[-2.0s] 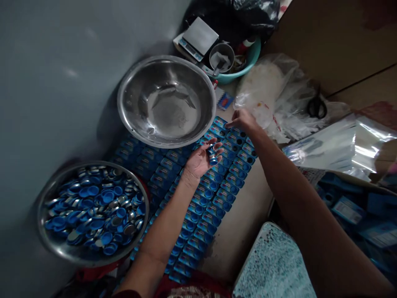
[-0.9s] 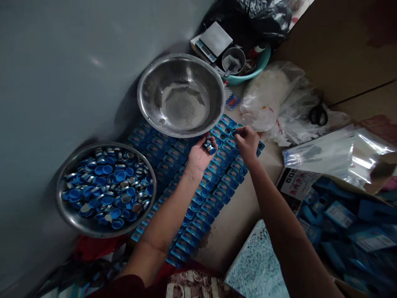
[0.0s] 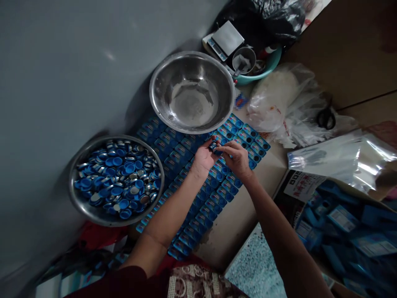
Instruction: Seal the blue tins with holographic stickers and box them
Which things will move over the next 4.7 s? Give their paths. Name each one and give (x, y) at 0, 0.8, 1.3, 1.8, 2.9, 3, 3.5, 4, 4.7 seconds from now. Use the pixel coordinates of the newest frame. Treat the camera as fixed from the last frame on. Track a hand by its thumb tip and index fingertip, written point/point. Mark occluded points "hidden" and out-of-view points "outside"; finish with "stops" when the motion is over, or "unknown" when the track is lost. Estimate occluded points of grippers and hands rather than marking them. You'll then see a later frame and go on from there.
handful of small blue and silver tins: (215, 147) (215, 144) (218, 161) (234, 167) (228, 153) (231, 156) (230, 151) (227, 148) (225, 156)
left hand: (213, 139)/(216, 131) (211, 135)/(218, 131) (222, 152)/(225, 149) (248, 158)/(247, 160) (231, 143)/(236, 141) (236, 147)/(239, 146) (234, 139)/(240, 140) (229, 138)/(236, 136) (227, 149)/(231, 144)

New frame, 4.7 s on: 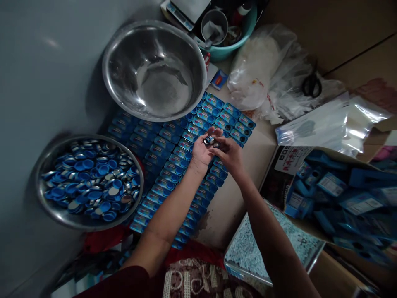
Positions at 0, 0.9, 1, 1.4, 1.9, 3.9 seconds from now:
handful of small blue and silver tins: (210, 142) (208, 132) (206, 133) (212, 144) (195, 140) (224, 148)
left hand: (211, 134)/(215, 128) (207, 126)/(212, 121) (207, 129)/(210, 123) (213, 139)/(215, 132) (208, 137)/(205, 134) (226, 138)/(230, 138)
right hand: (212, 148)/(213, 140) (229, 121)/(233, 124) (229, 122)/(233, 123) (215, 144)/(218, 143) (261, 124)/(259, 120) unknown

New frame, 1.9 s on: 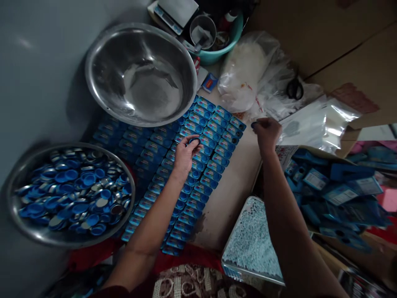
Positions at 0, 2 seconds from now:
handful of small blue and silver tins: (188, 143) (217, 150)
left hand: (201, 139)/(198, 136) (219, 140)/(222, 139)

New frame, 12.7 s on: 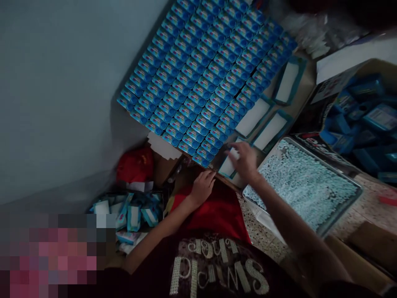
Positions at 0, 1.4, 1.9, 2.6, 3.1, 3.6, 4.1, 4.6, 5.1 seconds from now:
bunch of blue packs: (204, 155) (204, 155) (204, 155) (204, 155) (206, 159) (282, 124) (280, 124) (277, 125) (288, 119)
left hand: (213, 179)/(217, 172) (218, 137)/(226, 130) (219, 136)/(224, 128) (217, 137)/(223, 129) (217, 137)/(220, 129) (250, 158)/(259, 153) (254, 151)/(252, 153) (255, 151)/(254, 153) (254, 161)/(261, 160)
right hand: (224, 154)/(227, 142) (200, 162)/(203, 148) (198, 159)/(207, 143) (202, 162)/(202, 144) (199, 168)/(205, 147) (273, 133)/(289, 113) (273, 133)/(290, 110) (272, 133)/(287, 112) (257, 129)/(273, 107)

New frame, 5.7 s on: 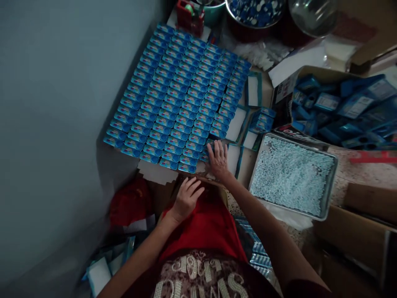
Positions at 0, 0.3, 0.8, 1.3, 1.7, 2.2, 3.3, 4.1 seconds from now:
bunch of blue packs: (212, 149) (209, 145) (256, 141) (257, 135) stops
bunch of blue packs: (220, 126) (220, 126) (220, 126) (220, 126) (220, 126) (218, 126) (236, 157) (244, 158)
left hand: (194, 192)/(203, 190) (206, 196)/(213, 194) (232, 166)/(237, 158) (247, 154)/(243, 140) (221, 163)/(221, 148) (214, 178)/(219, 169) (219, 168)/(221, 159) (215, 178)/(213, 166)
right hand: (204, 159)/(205, 141) (206, 157)/(206, 136) (251, 150)/(254, 139) unknown

